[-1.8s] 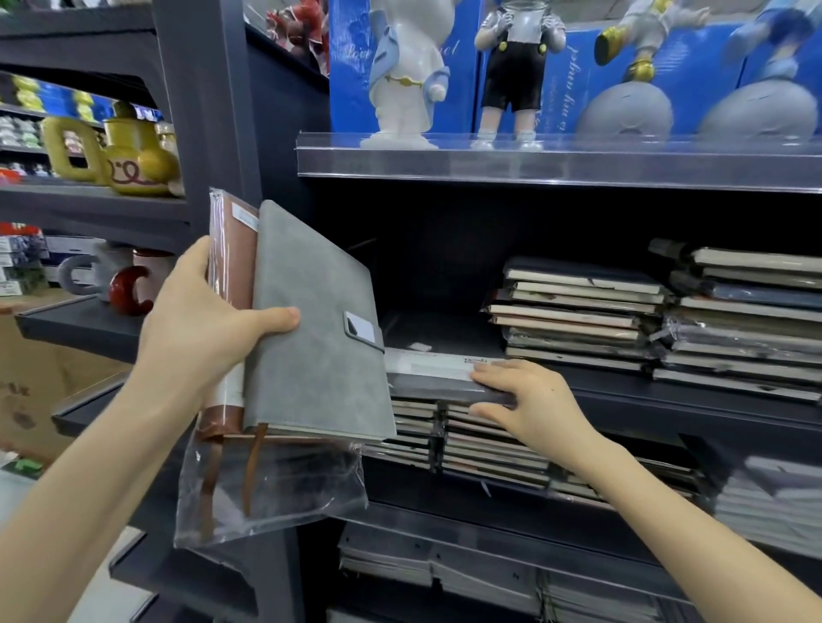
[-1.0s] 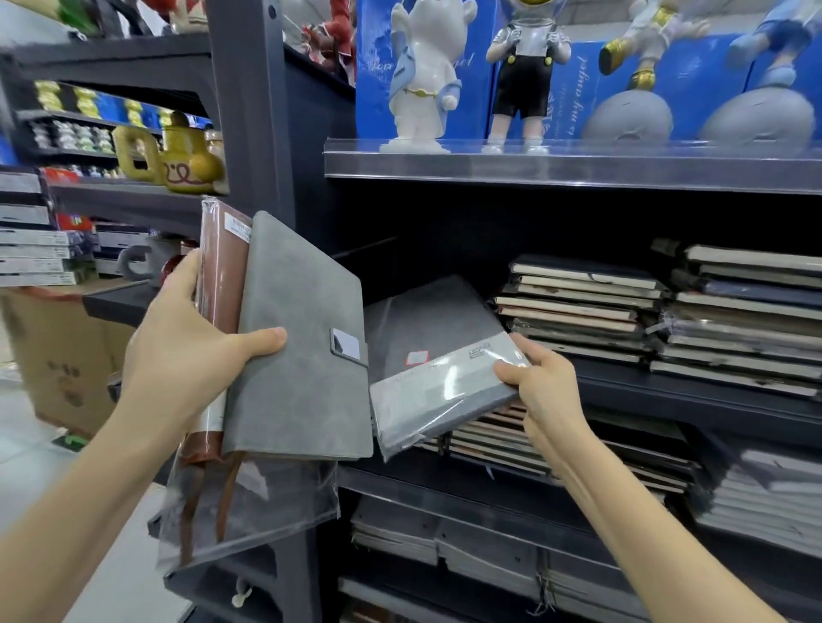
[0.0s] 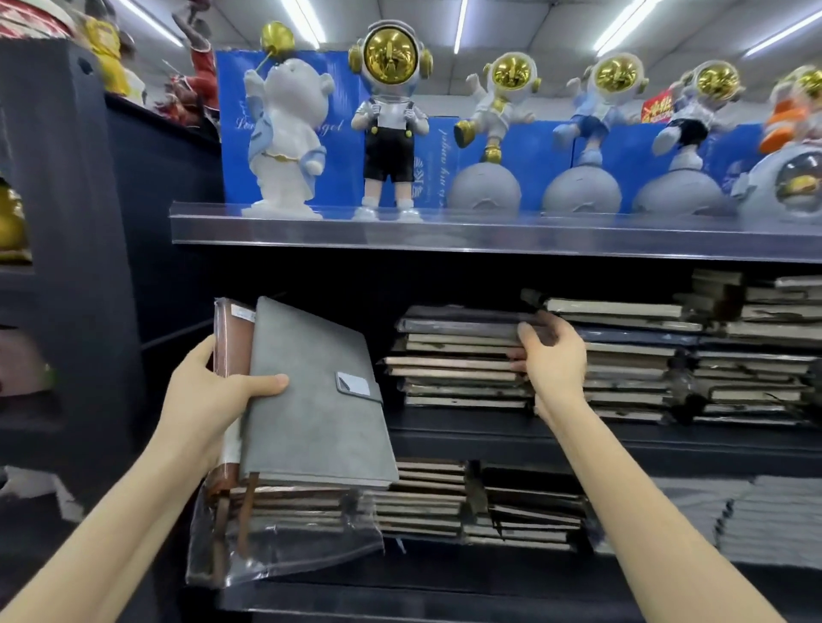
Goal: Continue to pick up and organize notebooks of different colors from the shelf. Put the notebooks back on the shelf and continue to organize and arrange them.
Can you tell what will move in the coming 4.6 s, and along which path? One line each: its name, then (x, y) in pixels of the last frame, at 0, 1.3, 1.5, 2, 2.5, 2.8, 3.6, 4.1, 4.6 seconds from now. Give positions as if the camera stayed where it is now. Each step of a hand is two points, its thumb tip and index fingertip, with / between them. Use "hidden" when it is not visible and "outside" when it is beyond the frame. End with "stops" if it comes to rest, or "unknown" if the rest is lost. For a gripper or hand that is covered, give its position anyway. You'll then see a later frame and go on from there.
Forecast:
grey and brown notebooks: (306, 396) (613, 508) (814, 564) outside outside outside outside outside hidden
left hand: (291, 385)/(268, 343) (600, 472)/(558, 393) outside/(716, 431) (778, 479)/(737, 428) outside outside outside (637, 408)/(606, 399) (442, 380)/(374, 351)
right hand: (525, 326)/(535, 314) (644, 507)/(655, 440) outside outside outside outside outside (696, 418)/(666, 388) (512, 410)/(521, 366)

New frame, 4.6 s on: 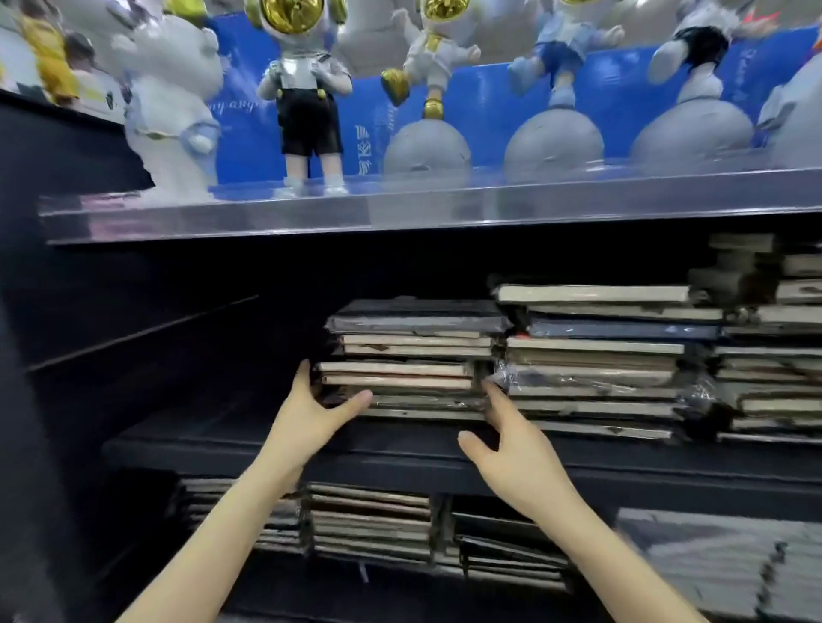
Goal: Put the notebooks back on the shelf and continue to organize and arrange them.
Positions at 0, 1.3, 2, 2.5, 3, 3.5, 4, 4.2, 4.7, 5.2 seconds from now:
dark grey wrapped notebook: (417, 315) (411, 318) (421, 322) (310, 325) (283, 323) (282, 322) (265, 323) stops
notebook stack with pink edges: (408, 375) (412, 378) (414, 384) (319, 387) (311, 389) (314, 385) (259, 383) stops
notebook stack with a blue notebook: (601, 360) (601, 360) (601, 360) (601, 360) (601, 360) (601, 360) (601, 360) (589, 358) (550, 361) (450, 356)
left hand: (376, 390)/(313, 355) (366, 389)/(345, 354) (362, 407)/(327, 353) (206, 392)/(223, 345) (150, 308)/(190, 293) (167, 308)/(176, 309) (471, 394)/(450, 347) (549, 387)/(503, 343) (528, 375)/(481, 354) (359, 279)/(333, 280)
right hand: (459, 427)/(479, 370) (422, 370)/(463, 351) (389, 409)/(415, 378) (298, 384)/(335, 353) (304, 312)/(343, 295) (276, 313)/(337, 294) (637, 402)/(669, 395) (641, 406)/(658, 392) (609, 436)/(624, 361) (573, 289)/(549, 293)

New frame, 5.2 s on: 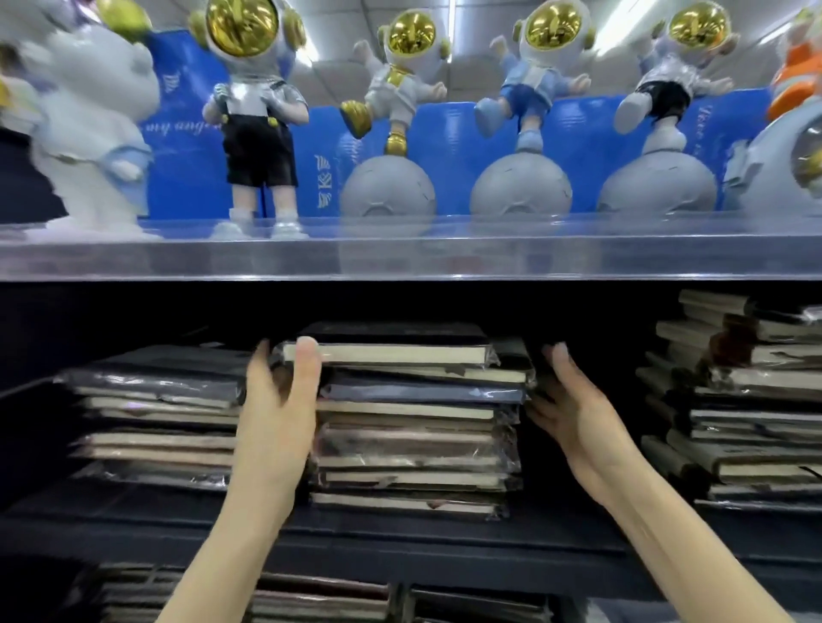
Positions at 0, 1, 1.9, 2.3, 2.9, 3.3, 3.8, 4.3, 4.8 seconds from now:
notebook stack with black cover: (751, 456) (751, 456) (701, 460) (600, 457) (633, 452) stops
bundle of thick wrapped notebooks: (758, 344) (758, 344) (711, 345) (605, 344) (702, 350) (732, 352) (734, 353) outside outside
left hand: (301, 336)/(279, 327) (721, 433)/(669, 383) (730, 481)/(605, 386) (629, 468)/(500, 392) (683, 436)/(562, 349) (665, 325)/(627, 262) (681, 305)/(602, 281) (751, 339)/(675, 289) outside/(712, 288)
right hand: (543, 346)/(518, 344) outside (758, 484)/(725, 405) (654, 487)/(632, 391) outside/(799, 331) (794, 260)/(748, 274) (794, 291)/(766, 294) outside outside

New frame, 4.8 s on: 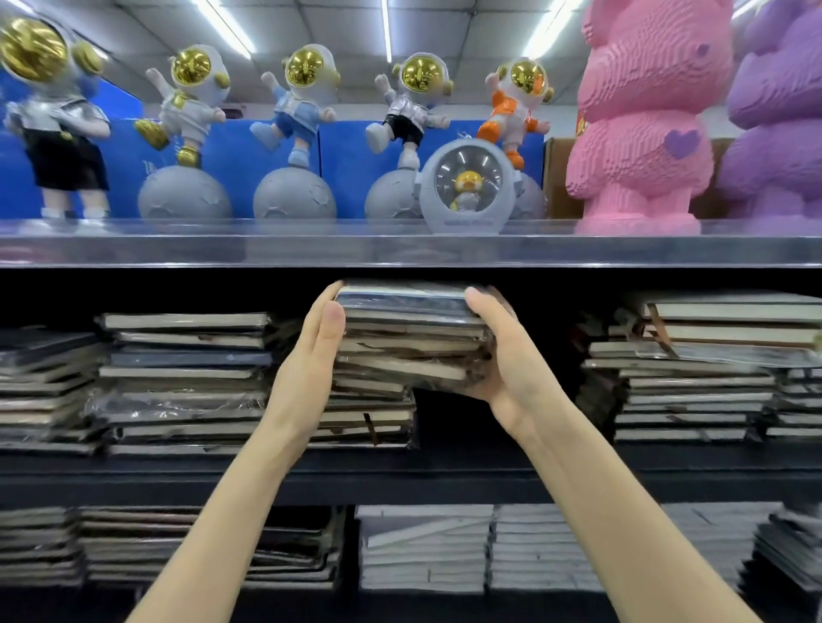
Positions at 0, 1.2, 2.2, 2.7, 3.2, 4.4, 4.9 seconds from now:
grey and brown notebooks: (726, 317) (726, 317) (716, 326) (525, 341) (511, 360) stops
bundle of thick wrapped notebooks: (411, 337) (503, 404) (513, 422) stops
notebook stack with cream edges: (681, 396) (681, 396) (681, 396) (681, 396) (681, 396) (646, 376) (667, 375)
left hand: (334, 301)/(346, 273) (479, 397)/(453, 373) (759, 371)/(680, 305) (551, 401)/(491, 342) (523, 403)/(478, 367) (654, 356)/(581, 329) (713, 378)/(615, 328)
right hand: (459, 291)/(463, 287) (528, 364)/(542, 353) (792, 313)/(800, 303) (582, 329)/(587, 317) (652, 376)/(644, 358) (721, 335)/(715, 314) (763, 347)/(759, 313)

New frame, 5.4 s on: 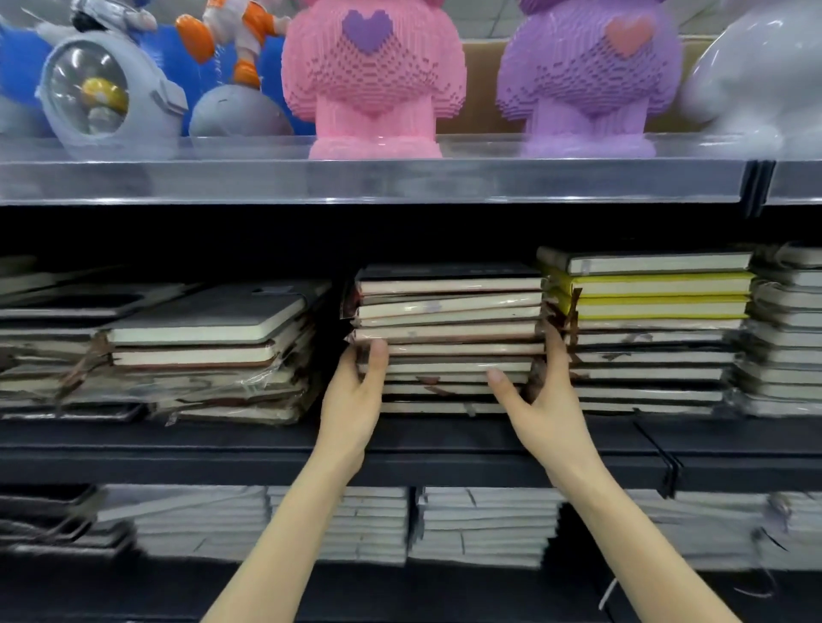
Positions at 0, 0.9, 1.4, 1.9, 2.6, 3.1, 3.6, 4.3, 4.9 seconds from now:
notebook stack with cream edges: (447, 339) (446, 341) (441, 355) (438, 355) (440, 355) (441, 353) (441, 353) (434, 354) (432, 355)
left hand: (382, 337)/(376, 328) (415, 382)/(359, 337) (377, 394)/(344, 347) (384, 410)/(373, 386) (378, 390)/(340, 344) (373, 375)/(355, 338) (373, 371)/(351, 342) (381, 369)/(360, 334) (375, 373)/(341, 347)
right hand: (486, 370)/(535, 313) (493, 359)/(520, 337) (509, 394)/(517, 356) (502, 397)/(498, 379) (501, 391)/(508, 355) (500, 374)/(500, 391) (502, 381)/(509, 414) (511, 373)/(529, 335) (517, 369)/(524, 345)

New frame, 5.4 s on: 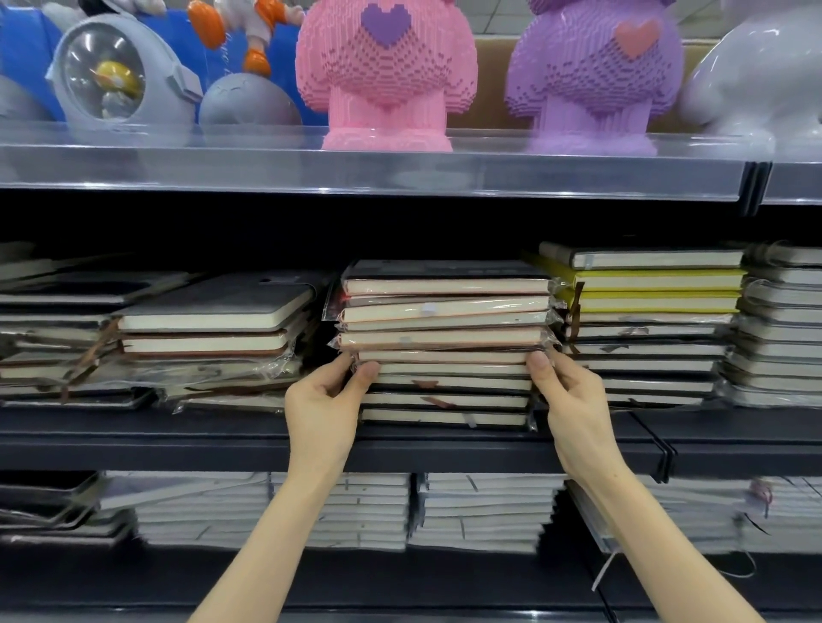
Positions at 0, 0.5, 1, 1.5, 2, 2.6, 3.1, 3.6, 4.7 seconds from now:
left hand: (376, 364)/(369, 350) (355, 336)/(333, 304) (363, 320)/(356, 312) (370, 336)/(371, 319) (386, 347)/(383, 336) (357, 308)/(333, 279) (362, 287)/(348, 266) (371, 292)/(353, 276) (389, 305)/(351, 261)
right hand: (532, 344)/(507, 343) (538, 349)/(552, 302) (516, 327)/(509, 324) (527, 346)/(543, 305) (511, 353)/(526, 325) (516, 321)/(548, 279) (519, 289)/(524, 262) (528, 293)/(530, 267) (518, 321)/(557, 271)

